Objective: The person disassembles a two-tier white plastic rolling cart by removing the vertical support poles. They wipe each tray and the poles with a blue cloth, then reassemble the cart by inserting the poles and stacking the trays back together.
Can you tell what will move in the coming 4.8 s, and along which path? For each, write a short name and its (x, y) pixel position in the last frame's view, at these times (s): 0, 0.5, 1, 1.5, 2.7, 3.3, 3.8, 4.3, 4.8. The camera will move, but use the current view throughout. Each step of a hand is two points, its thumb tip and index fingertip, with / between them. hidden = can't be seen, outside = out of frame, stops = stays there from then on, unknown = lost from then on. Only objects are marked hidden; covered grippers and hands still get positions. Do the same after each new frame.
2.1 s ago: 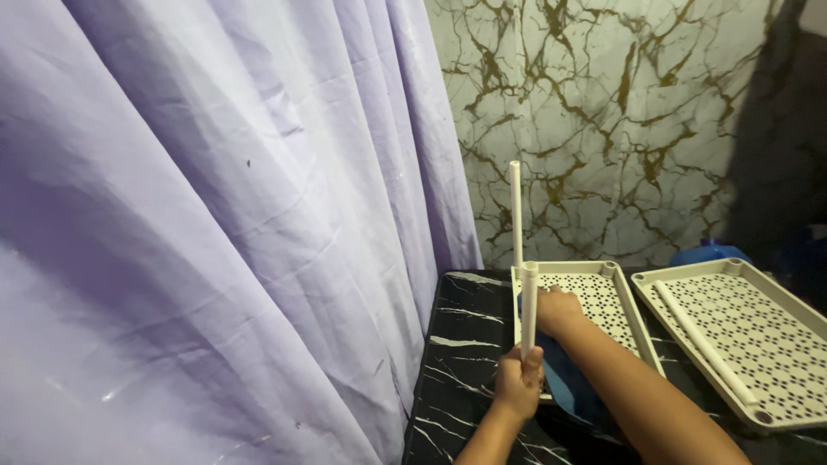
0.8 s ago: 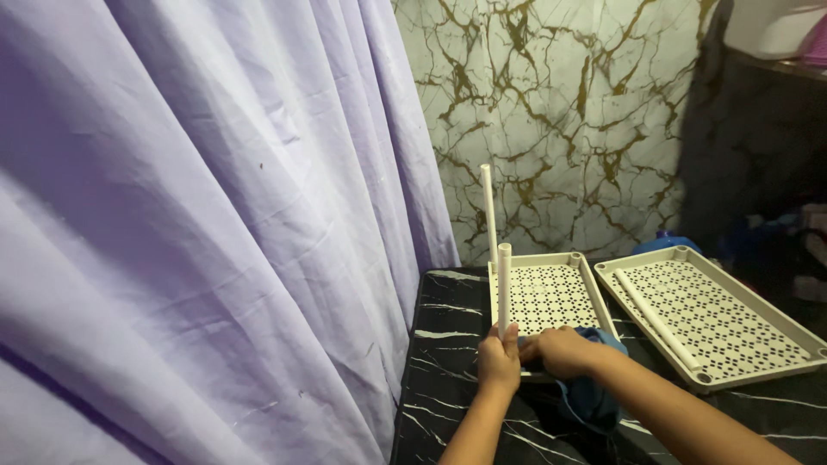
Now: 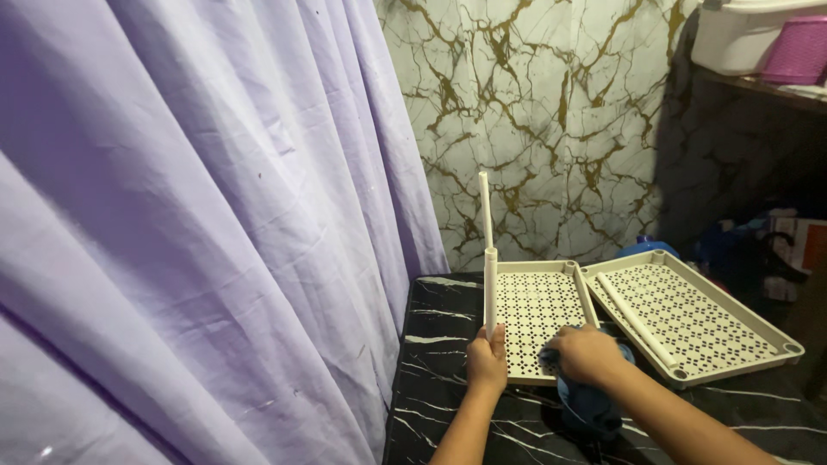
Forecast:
blue cloth: (588, 393) (550, 389) (530, 348) (521, 335) (543, 374) (514, 329) (537, 326) (536, 344) (553, 375)
left hand: (502, 325)/(501, 331) (499, 327)/(504, 338) (496, 331)/(498, 350) (498, 327)/(501, 346) (497, 323)/(499, 327) stops
right hand: (560, 362)/(547, 351) (511, 349)/(500, 350) (503, 303)/(496, 302) (492, 292)/(495, 287) (517, 349)/(496, 344) (489, 291)/(491, 281) (533, 285)/(532, 280) (526, 323)/(525, 305) (529, 372)/(509, 361)

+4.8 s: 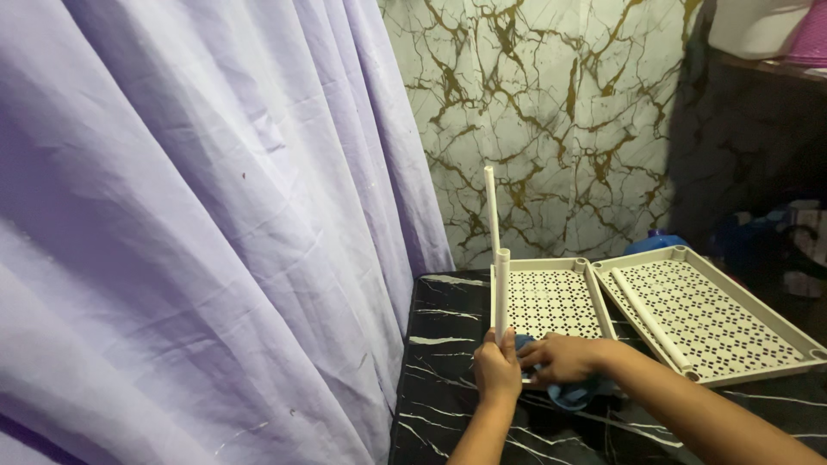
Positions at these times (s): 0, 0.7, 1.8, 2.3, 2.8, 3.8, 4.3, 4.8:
white perforated tray with two attached poles: (550, 315) (543, 317) (515, 332) (542, 342) (548, 347) (535, 352) (548, 347) (549, 345)
blue cloth: (566, 385) (540, 338) (488, 358) (498, 382) (491, 376) (606, 376) (527, 387) (493, 374)
left hand: (511, 327)/(509, 339) (508, 331)/(507, 337) (463, 357)/(421, 323) (446, 345)/(437, 304) (451, 340)/(439, 309) (449, 344)/(444, 314) (454, 338)/(443, 313) (461, 345)/(448, 318)
right hand: (541, 382)/(518, 370) (524, 309)/(510, 301) (487, 336)/(479, 324) (498, 367)/(470, 373) (481, 347)/(456, 345) (601, 361)/(582, 371) (517, 367)/(490, 364) (482, 344)/(467, 329)

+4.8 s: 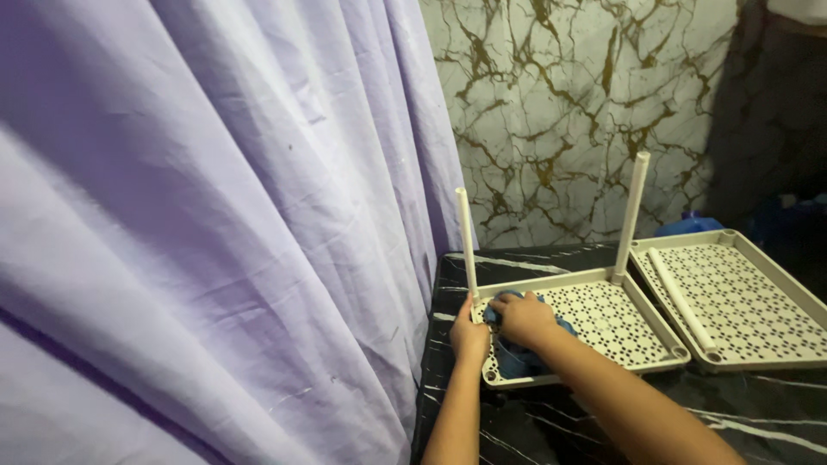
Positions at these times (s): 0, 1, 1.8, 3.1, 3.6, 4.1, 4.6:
blue cloth: (517, 350) (559, 338) (539, 340) (600, 330) (522, 347) (553, 363) (631, 358)
left hand: (484, 322)/(471, 295) (480, 324)/(475, 308) (472, 307)/(476, 311) stops
right hand: (506, 321)/(491, 306) (567, 330)/(546, 306) (525, 316)/(512, 298) (604, 298)/(597, 293) (512, 326)/(490, 313) (539, 349)/(517, 367) (602, 344)/(609, 341)

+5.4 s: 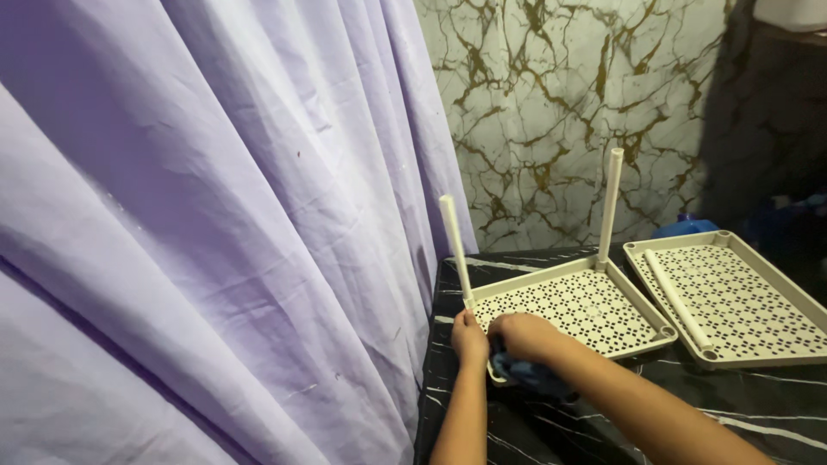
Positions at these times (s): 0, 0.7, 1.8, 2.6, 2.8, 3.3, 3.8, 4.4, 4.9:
white perforated tray with two attached poles: (566, 318) (569, 317) (578, 318) (549, 323) (546, 319) (555, 320) (556, 321) (558, 305) (565, 301)
blue cloth: (527, 372) (560, 326) (527, 337) (635, 353) (628, 382) (577, 437) (669, 438) stops
white plastic support pole: (676, 298) (676, 298) (676, 298) (676, 298) (676, 298) (676, 298) (682, 309) (697, 242) (512, 261)
left hand: (468, 310)/(470, 309) (478, 309)/(478, 309) (488, 320)/(478, 310) (473, 314)/(464, 305) (468, 311)/(461, 305) (472, 312)/(464, 307) (478, 315)/(467, 311) stops
right hand: (512, 345)/(492, 338) (561, 286)/(567, 280) (510, 315)/(492, 304) (618, 321)/(624, 319) (612, 344)/(617, 339) (546, 389)/(514, 365) (698, 312)/(695, 309) (683, 305)/(704, 299) (494, 314)/(492, 303)

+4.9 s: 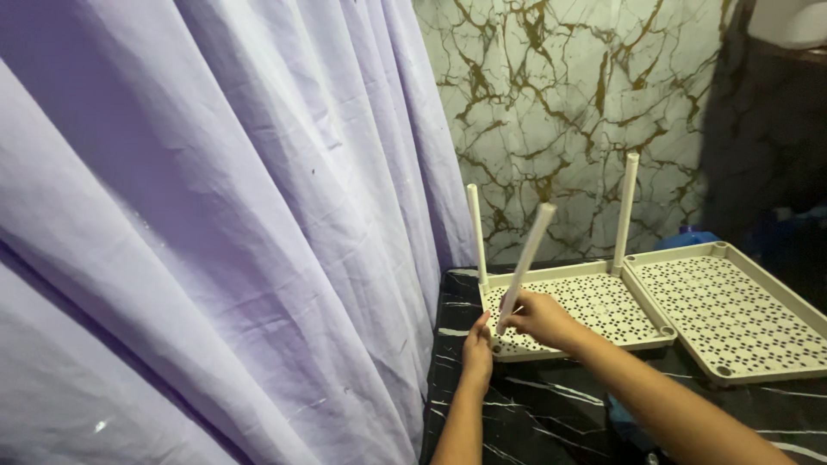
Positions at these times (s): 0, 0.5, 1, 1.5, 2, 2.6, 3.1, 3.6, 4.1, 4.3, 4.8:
blue cloth: (633, 426) (633, 426) (633, 426) (633, 426) (683, 454) (664, 458) (595, 362) (572, 330) (573, 328) (578, 331) (586, 331)
white plastic support pole: (523, 269) (491, 285) (489, 296) (495, 293) (489, 304) stops
right hand: (504, 321)/(501, 310) (486, 332)/(487, 321) (493, 344)/(488, 330) (499, 349)/(496, 335) (656, 455)/(639, 407) (611, 413)/(618, 400) (551, 340)/(556, 307) (514, 327)/(500, 301) (506, 330)/(488, 302) (514, 353)/(495, 335) (505, 329)/(489, 316)

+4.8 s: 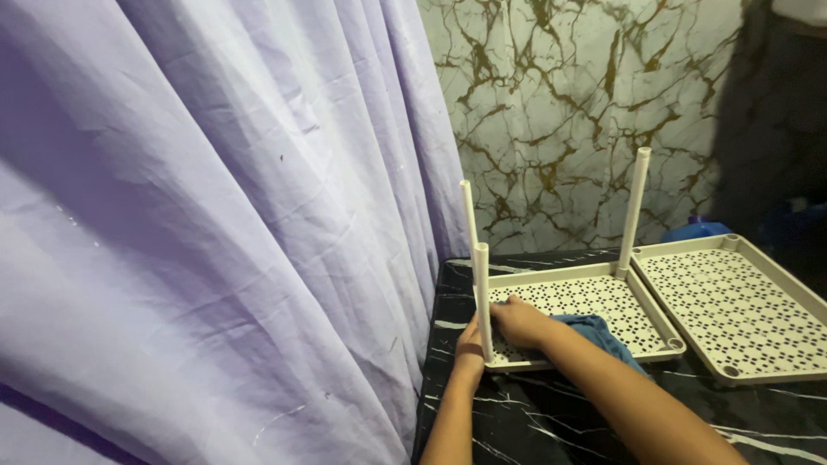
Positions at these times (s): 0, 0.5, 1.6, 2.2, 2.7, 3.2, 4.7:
blue cloth: (589, 336) (579, 334) (590, 340) (645, 333) (617, 338) (658, 344) outside
right hand: (502, 325)/(486, 310) (500, 319)/(486, 308) (492, 318)/(492, 302) (581, 291)/(588, 286) (519, 320)/(508, 306) (609, 307)/(611, 304) (688, 442)/(668, 414)

